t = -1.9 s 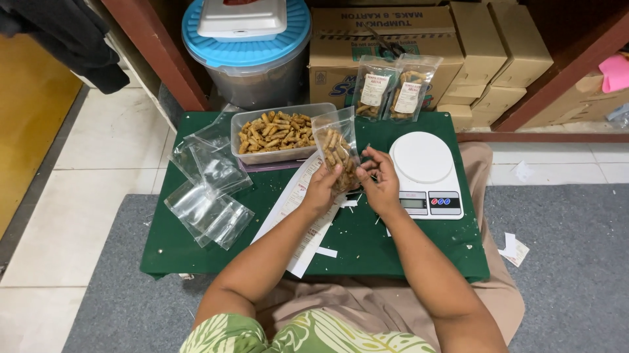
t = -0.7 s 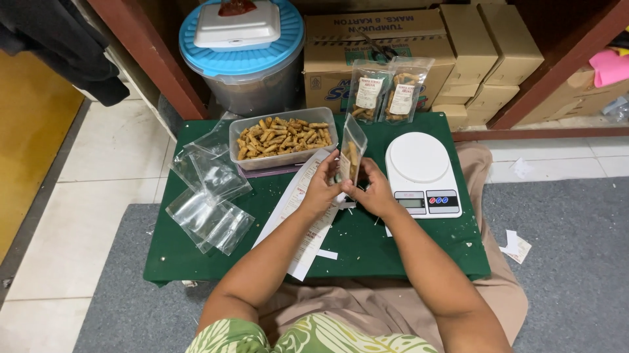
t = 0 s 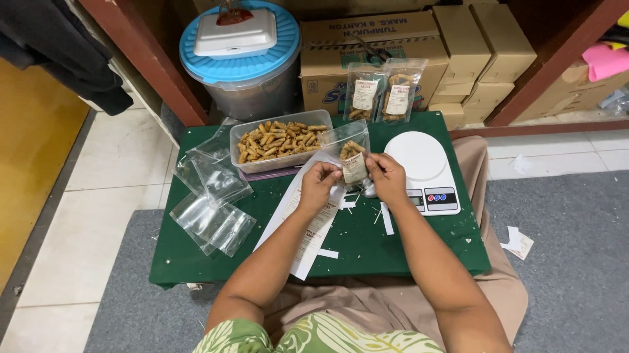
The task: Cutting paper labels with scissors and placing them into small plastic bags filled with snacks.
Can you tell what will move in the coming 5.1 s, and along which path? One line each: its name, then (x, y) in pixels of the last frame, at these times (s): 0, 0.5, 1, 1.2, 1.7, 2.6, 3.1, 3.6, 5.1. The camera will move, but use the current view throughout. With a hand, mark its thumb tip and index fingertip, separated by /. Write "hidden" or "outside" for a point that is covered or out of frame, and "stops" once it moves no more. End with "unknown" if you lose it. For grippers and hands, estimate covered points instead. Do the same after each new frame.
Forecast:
left hand: (341, 172)/(339, 169) (339, 164)/(340, 163) (347, 175)/(343, 151) (348, 174)/(343, 154) (342, 173)/(344, 165) (343, 177)/(345, 176) (345, 178)/(347, 178) (353, 179)/(357, 174) (346, 172)/(350, 176)
right hand: (368, 158)/(365, 155) (358, 169)/(373, 143) (365, 161)/(366, 153) (362, 166)/(362, 151) (354, 178)/(357, 155) (363, 167)/(358, 162) (373, 173)/(366, 175) (379, 167)/(375, 166) (376, 167)/(372, 174)

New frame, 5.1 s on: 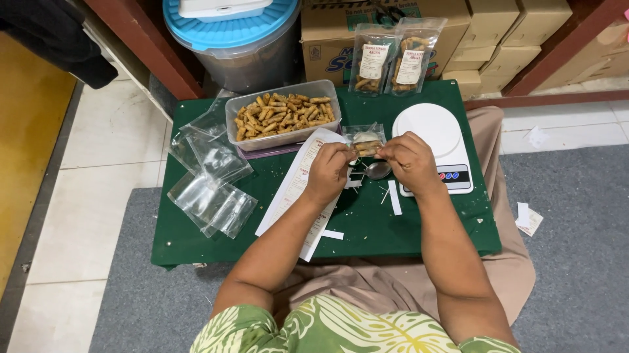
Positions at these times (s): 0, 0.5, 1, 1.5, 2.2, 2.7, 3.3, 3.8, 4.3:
labeled clear snack pouch: (366, 141) (363, 143) (358, 143) (360, 143) (360, 144) (364, 149) (392, 103) (380, 95) (371, 87)
left hand: (350, 152)/(354, 156) (349, 151)/(350, 151) (350, 155)/(352, 158) (352, 155)/(352, 157) (356, 158)/(352, 158) (360, 165)/(360, 165) (359, 138)/(357, 118) (359, 100)/(360, 95) (358, 98)/(352, 81)
right hand: (383, 146)/(378, 155) (376, 149)/(373, 155) (360, 156)/(360, 154) (361, 156)/(362, 155) (381, 149)/(391, 146) (378, 141)/(383, 136) (394, 125)/(420, 92) (387, 104)/(400, 92) (377, 100)/(387, 87)

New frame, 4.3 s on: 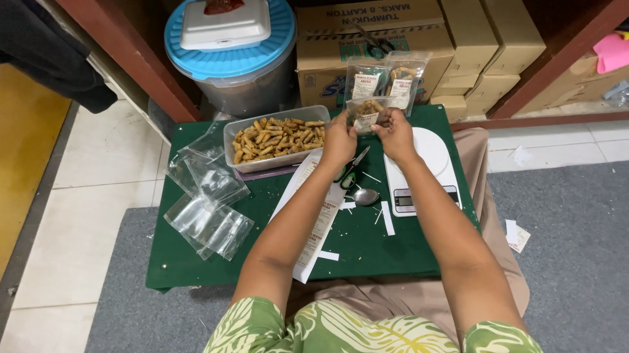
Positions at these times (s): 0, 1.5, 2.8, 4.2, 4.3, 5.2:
labeled clear snack pouch: (404, 80) (428, 76) (382, 227) (381, 217) stops
left hand: (355, 126)/(349, 110) (398, 165)/(405, 157) (365, 220)/(363, 221) (367, 218)/(366, 218) (374, 218)/(372, 214) (366, 211)/(365, 214)
right hand: (373, 126)/(382, 114) (441, 81)/(435, 84) (397, 215)/(405, 207) (396, 211)/(392, 215) (395, 210)/(390, 213) (384, 215)/(381, 216)

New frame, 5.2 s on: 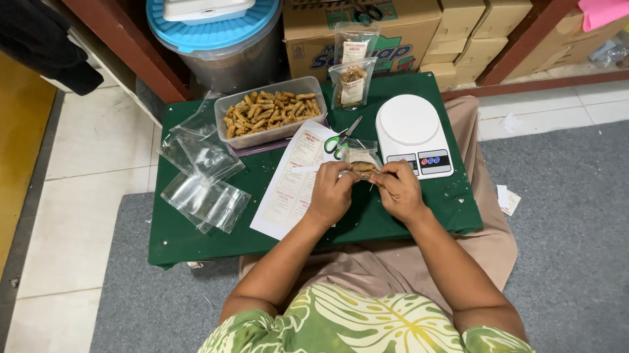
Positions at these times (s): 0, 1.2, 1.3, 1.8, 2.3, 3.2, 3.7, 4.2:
labeled clear snack pouch: (363, 162) (382, 160) (396, 149) (442, 79) (420, 53) (405, 59) (404, 60) (417, 57)
left hand: (356, 173)/(355, 176) (373, 192)/(371, 190) (377, 187)/(372, 179) (409, 116)/(407, 95) (399, 101)/(394, 81) (393, 40)/(403, 20) (382, 49)/(384, 23) (402, 42)/(410, 27)
right hand: (374, 175)/(371, 177) (391, 167)/(388, 155) (399, 161)/(400, 143) (434, 93)/(444, 83) (414, 64)/(429, 56) (403, 68)/(411, 61) (409, 66)/(412, 63) (427, 62)/(424, 60)

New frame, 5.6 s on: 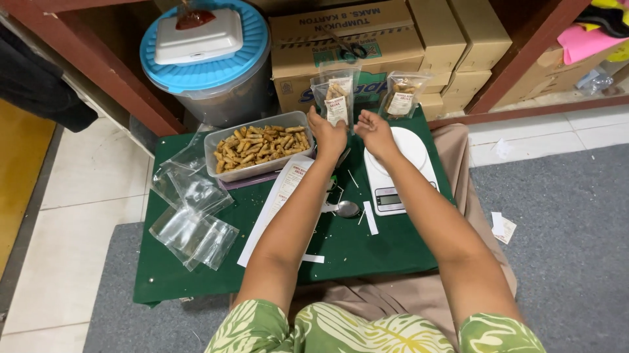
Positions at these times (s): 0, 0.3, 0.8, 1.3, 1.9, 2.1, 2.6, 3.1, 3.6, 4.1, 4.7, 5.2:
labeled clear snack pouch: (335, 104) (339, 98) (339, 98) (339, 98) (339, 98) (339, 98) (339, 98) (342, 103) (353, 113) (366, 161) (354, 170) (351, 167)
labeled clear snack pouch: (403, 96) (403, 96) (406, 91) (415, 89) (418, 94) stops
left hand: (341, 122)/(312, 107) (356, 128)/(339, 105) (386, 113)/(383, 95) (396, 108)/(394, 91) (398, 108)/(397, 95) (397, 109)/(397, 95) (360, 109)/(356, 92) (347, 134)/(322, 117) (348, 135)/(341, 126) (354, 170)/(353, 158) (357, 188)/(353, 171) (350, 188)/(348, 184)
right hand: (354, 127)/(363, 112) (384, 119)/(393, 106) (412, 106)/(414, 100) (425, 97)/(420, 98) (428, 101)/(422, 101) (427, 101)/(422, 104) (424, 107)/(427, 100) (351, 125)/(365, 110) (355, 141)/(365, 123) (375, 179)/(379, 158) (369, 187)/(368, 180) (373, 185)/(368, 184)

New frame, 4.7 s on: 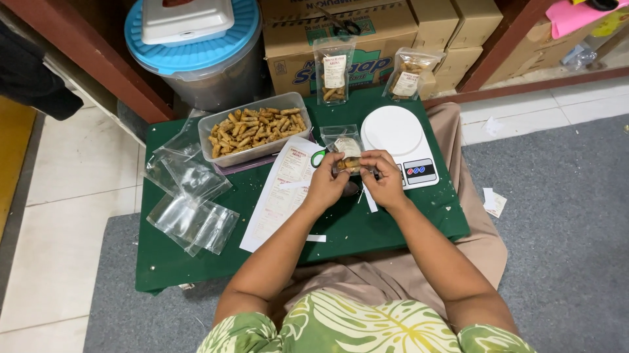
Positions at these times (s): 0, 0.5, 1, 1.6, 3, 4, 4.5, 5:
labeled clear snack pouch: (345, 151) (342, 149) (338, 153) (367, 122) (374, 71) (378, 67) (388, 66) (390, 62)
left hand: (349, 171)/(344, 153) (341, 170)/(339, 167) (329, 169)/(329, 167) (351, 155)/(334, 131) (362, 93)/(358, 82) (360, 60)/(365, 58) (366, 58)/(373, 54) (373, 56)/(378, 46)
right hand: (361, 168)/(359, 161) (365, 167)/(360, 166) (368, 173)/(369, 153) (375, 137)/(397, 101) (389, 85)/(384, 74) (421, 74)/(424, 69) (427, 73)/(424, 71) (430, 79)/(427, 78)

